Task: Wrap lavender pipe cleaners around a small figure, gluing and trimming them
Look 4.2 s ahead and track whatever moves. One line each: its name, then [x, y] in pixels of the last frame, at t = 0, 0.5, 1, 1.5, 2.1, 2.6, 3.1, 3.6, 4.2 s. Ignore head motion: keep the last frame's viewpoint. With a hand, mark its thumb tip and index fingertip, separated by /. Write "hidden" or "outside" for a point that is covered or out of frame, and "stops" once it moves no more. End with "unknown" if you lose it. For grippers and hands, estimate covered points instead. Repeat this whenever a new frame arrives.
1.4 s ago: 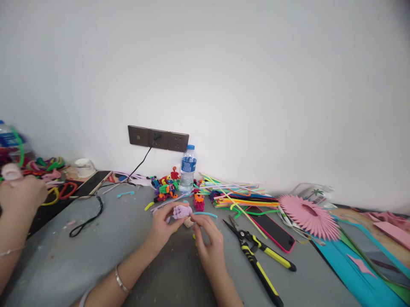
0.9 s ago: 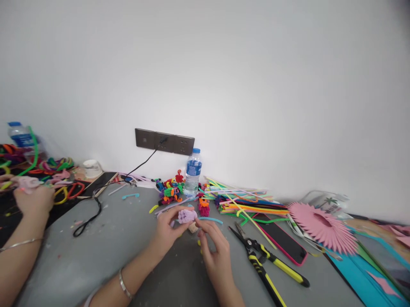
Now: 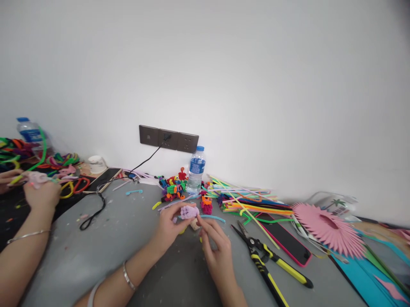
right hand: [203, 230]/[194, 217] [203, 229]/[195, 215] [203, 230]/[195, 214] [206, 228]/[196, 215] [205, 227]/[198, 215] [205, 228]/[197, 216] [205, 227]/[198, 212] [200, 231]/[200, 207] [201, 229]/[198, 210]

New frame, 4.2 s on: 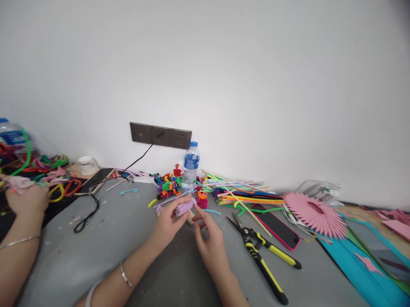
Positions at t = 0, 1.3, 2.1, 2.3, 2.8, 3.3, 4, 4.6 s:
lavender pipe cleaner figure: [184, 208] [183, 203] [189, 218] [189, 218] [189, 219] [189, 219] [190, 222] [193, 221]
left hand: [189, 211]/[192, 200] [187, 203]/[187, 196] [193, 219]/[190, 212] [192, 220]/[191, 212] [192, 222]/[191, 213] [190, 222]/[190, 215] [192, 226]/[197, 218] [192, 222]/[194, 216]
right hand: [197, 223]/[194, 205] [211, 216]/[205, 220] [195, 227]/[197, 217] [196, 226]/[197, 217] [197, 227]/[197, 220] [199, 226]/[198, 213] [200, 227]/[201, 212] [204, 226]/[206, 207]

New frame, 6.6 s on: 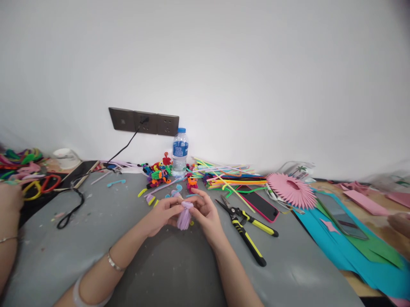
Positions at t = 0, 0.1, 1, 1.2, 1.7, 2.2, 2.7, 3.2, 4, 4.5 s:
lavender pipe cleaner figure: [184, 216] [185, 216] [184, 214] [185, 213] [185, 213] [184, 213] [184, 213] [184, 213] [184, 210] [164, 190]
left hand: [189, 205]/[190, 209] [189, 205]/[190, 208] [188, 205]/[187, 206] [188, 206]/[187, 207] [188, 206]/[187, 207] [187, 206]/[187, 206] [186, 206]/[187, 206] [187, 206]/[187, 207] [185, 204]/[187, 206] [165, 184]/[162, 184]
right hand: [190, 208]/[192, 191] [190, 207]/[192, 191] [190, 206]/[190, 195] [189, 207]/[189, 196] [189, 206]/[189, 197] [189, 206]/[188, 200] [189, 206]/[187, 202] [189, 206]/[187, 202] [188, 205]/[185, 200] [220, 191]/[217, 189]

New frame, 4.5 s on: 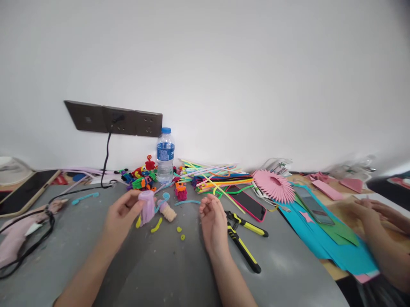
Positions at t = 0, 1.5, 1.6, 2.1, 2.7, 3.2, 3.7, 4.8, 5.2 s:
lavender pipe cleaner figure: [147, 206] [131, 199] [131, 199] [133, 201] [138, 201] [140, 202] [141, 203] [153, 211] [155, 213]
long lavender pipe cleaner: hidden hidden hidden [238, 120] [260, 136] [210, 165] [211, 150] [324, 196] [215, 186]
left hand: [148, 200]/[145, 198] [129, 192]/[131, 191] [129, 192]/[131, 191] [132, 193]/[133, 192] [138, 194]/[139, 194] [138, 193]/[140, 194] [142, 195]/[142, 196] [154, 202]/[155, 202] [158, 204]/[157, 203]
right hand: [212, 199]/[208, 197] [207, 173]/[202, 174] [206, 172]/[202, 172] [237, 114]/[232, 125] [250, 118]/[239, 133] [207, 168]/[207, 165] [219, 154]/[217, 155] [284, 176]/[276, 187] [220, 184]/[221, 188]

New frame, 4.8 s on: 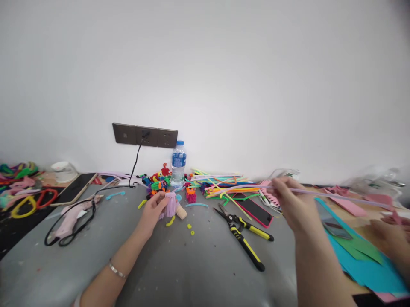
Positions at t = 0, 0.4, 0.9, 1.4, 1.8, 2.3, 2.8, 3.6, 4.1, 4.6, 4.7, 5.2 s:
lavender pipe cleaner figure: [170, 204] [172, 205] [173, 205] [173, 203] [178, 206] [181, 209] [180, 208] [180, 207] [180, 209] [180, 210] [180, 210] [177, 208]
long lavender pipe cleaner: [307, 193] [220, 186] [209, 199] [213, 202] [221, 206] [237, 218] [238, 224] [239, 223] [228, 216] [230, 218] [229, 219] [226, 215]
left hand: [172, 196]/[171, 198] [175, 198]/[172, 199] [177, 201]/[172, 203] [177, 200]/[168, 199] [182, 205]/[180, 201] [185, 208]/[185, 204] [185, 207]/[183, 205] [183, 206]/[182, 205] [182, 207]/[181, 207] [181, 203]/[184, 203] stops
right hand: [275, 177]/[271, 188] [224, 184]/[225, 188] [209, 191]/[212, 198] [208, 194]/[210, 203] [198, 199]/[198, 201] [189, 204]/[195, 207] [187, 206]/[194, 211] [187, 207]/[193, 209] [186, 208]/[188, 209] [187, 208]/[189, 209] [186, 207]/[189, 209] [190, 204]/[193, 209]

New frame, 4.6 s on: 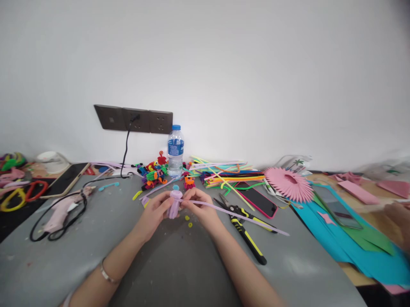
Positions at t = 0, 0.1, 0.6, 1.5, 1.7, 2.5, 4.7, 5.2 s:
lavender pipe cleaner figure: [175, 204] [175, 204] [172, 202] [163, 198] [164, 201] [162, 199] [165, 190] [164, 189]
long lavender pipe cleaner: [231, 213] [230, 214] [227, 210] [230, 208] [203, 184] [206, 190] [202, 201] [220, 221]
pink hot glue gun: [61, 213] [61, 213] [61, 213] [61, 213] [61, 213] [61, 213] [63, 193] [189, 218]
left hand: [175, 198]/[180, 195] [176, 197]/[180, 195] [177, 199]/[177, 195] [178, 204]/[173, 200] [181, 209]/[175, 206] [179, 205]/[174, 201] [174, 196]/[170, 188] [170, 190]/[174, 193]
right hand: [182, 202]/[185, 203] [182, 202]/[185, 203] [186, 198]/[190, 202] [183, 201]/[187, 199] [186, 200]/[188, 194] [188, 199]/[190, 199] [64, 229]/[70, 205] [168, 245]/[169, 248]

